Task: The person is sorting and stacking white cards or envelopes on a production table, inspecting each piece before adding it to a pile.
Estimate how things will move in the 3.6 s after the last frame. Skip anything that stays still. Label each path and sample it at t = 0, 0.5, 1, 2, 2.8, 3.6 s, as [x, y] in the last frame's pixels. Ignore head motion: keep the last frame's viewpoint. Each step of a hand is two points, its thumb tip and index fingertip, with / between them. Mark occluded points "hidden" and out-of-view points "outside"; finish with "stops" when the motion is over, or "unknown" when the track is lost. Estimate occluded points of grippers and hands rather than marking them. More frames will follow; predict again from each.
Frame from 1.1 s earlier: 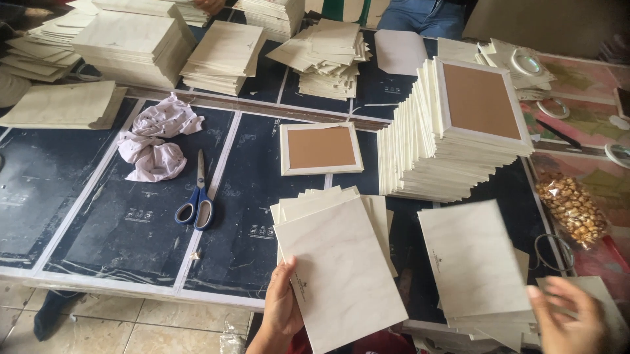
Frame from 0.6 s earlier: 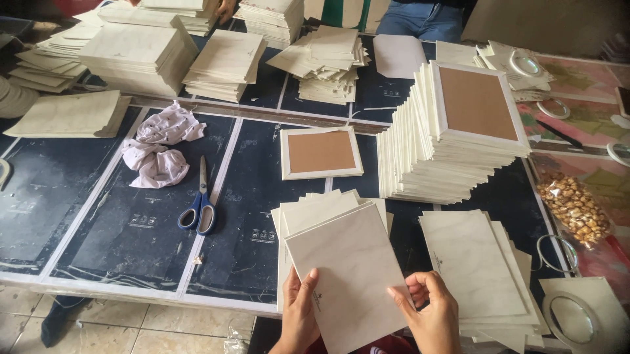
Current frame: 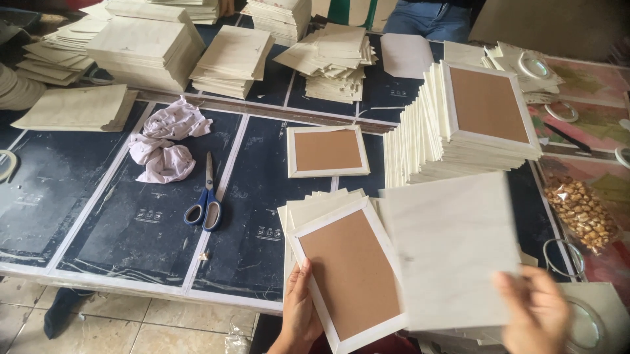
white marbled card: [453, 252] [477, 269] stops
white marbled card with brown back: [349, 275] [307, 280] [322, 268] [344, 252] [345, 250] [343, 244]
loose stack of white cards: [330, 236] [330, 236] [330, 236] [330, 236] [343, 259] [341, 257]
left hand: [308, 260]/[317, 249] [283, 295]/[363, 301] unknown
right hand: [499, 275]/[508, 269] [473, 281]/[468, 274] [380, 326]/[371, 321] [418, 293]/[420, 276] [372, 237]/[391, 245] [367, 225]/[376, 228]

